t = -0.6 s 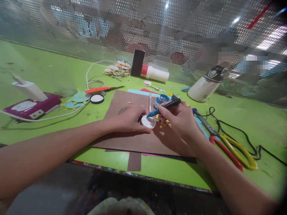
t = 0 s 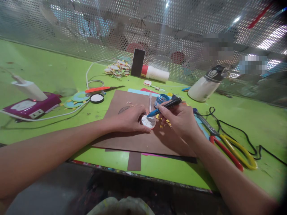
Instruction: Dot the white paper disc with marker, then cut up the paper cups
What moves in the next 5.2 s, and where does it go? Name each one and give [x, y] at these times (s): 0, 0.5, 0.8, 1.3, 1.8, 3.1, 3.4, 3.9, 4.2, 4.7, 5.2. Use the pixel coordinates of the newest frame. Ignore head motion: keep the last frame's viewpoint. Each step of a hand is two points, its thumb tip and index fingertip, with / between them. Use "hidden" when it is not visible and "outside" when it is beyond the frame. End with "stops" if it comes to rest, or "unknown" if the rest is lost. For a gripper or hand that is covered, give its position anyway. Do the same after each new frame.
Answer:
blue marker with black cap: [164, 108] [163, 108] [163, 108] [169, 108] [166, 108] [164, 110] [174, 105] [178, 103] [176, 103] [166, 107] [165, 108]
right hand: [158, 107]/[158, 108] [157, 107]/[158, 113] [157, 106]/[158, 112] [164, 101]/[166, 113] [160, 104]/[163, 112] [157, 107]/[159, 114] [168, 99]/[170, 112] [173, 97]/[171, 103] [171, 104]/[169, 102] [159, 107]/[159, 109] [158, 107]/[158, 111]

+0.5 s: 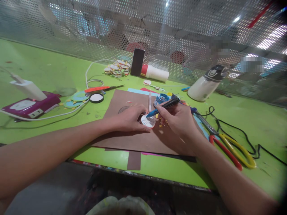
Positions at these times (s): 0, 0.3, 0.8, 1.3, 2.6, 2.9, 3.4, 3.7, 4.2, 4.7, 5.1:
blue marker with black cap: [163, 107] [163, 108] [169, 107] [165, 108] [164, 110] [173, 105] [177, 103] [175, 102] [166, 107] stops
right hand: [157, 107]/[158, 113] [156, 106]/[158, 111] [163, 101]/[166, 113] [160, 104]/[162, 111] [157, 107]/[159, 114] [167, 98]/[170, 112] [172, 97]/[170, 102] [170, 103]/[169, 102] [159, 106]/[159, 109] [158, 107]/[157, 110] [156, 108]/[159, 115]

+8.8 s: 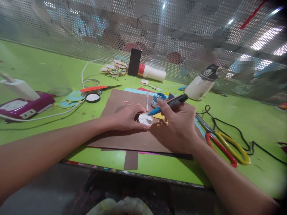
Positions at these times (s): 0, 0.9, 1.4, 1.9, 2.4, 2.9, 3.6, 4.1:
blue marker with black cap: [168, 106] [162, 107] [161, 109] [179, 101] [173, 102] [165, 106] [162, 107] [161, 106]
right hand: [159, 100]/[163, 111] [153, 104]/[158, 114] [151, 107]/[154, 114] [169, 94]/[170, 106] [163, 98]/[164, 104] [158, 109]/[156, 109] [155, 108]/[157, 116] [152, 108]/[154, 114]

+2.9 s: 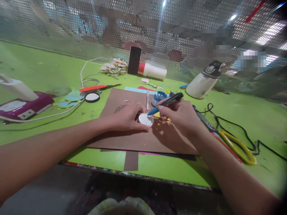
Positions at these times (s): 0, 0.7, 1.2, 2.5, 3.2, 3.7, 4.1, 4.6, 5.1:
right hand: [158, 108]/[156, 108] [155, 107]/[157, 115] [153, 107]/[154, 113] [155, 103]/[156, 109] [153, 104]/[155, 111] [158, 103]/[161, 112] [158, 106]/[160, 114] [154, 106]/[154, 111] [152, 106]/[155, 111]

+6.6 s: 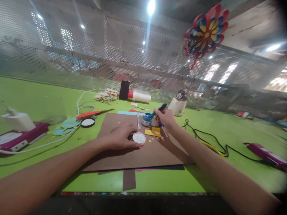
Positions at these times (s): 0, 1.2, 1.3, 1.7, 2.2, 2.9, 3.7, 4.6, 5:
blue marker with black cap: [158, 112] [159, 119] [157, 121] [154, 124] [153, 125] stops
right hand: [153, 109]/[156, 116] [154, 114]/[160, 121] [151, 117]/[157, 124] [146, 121]/[150, 128] [146, 123]/[149, 131] [145, 124]/[147, 131] stops

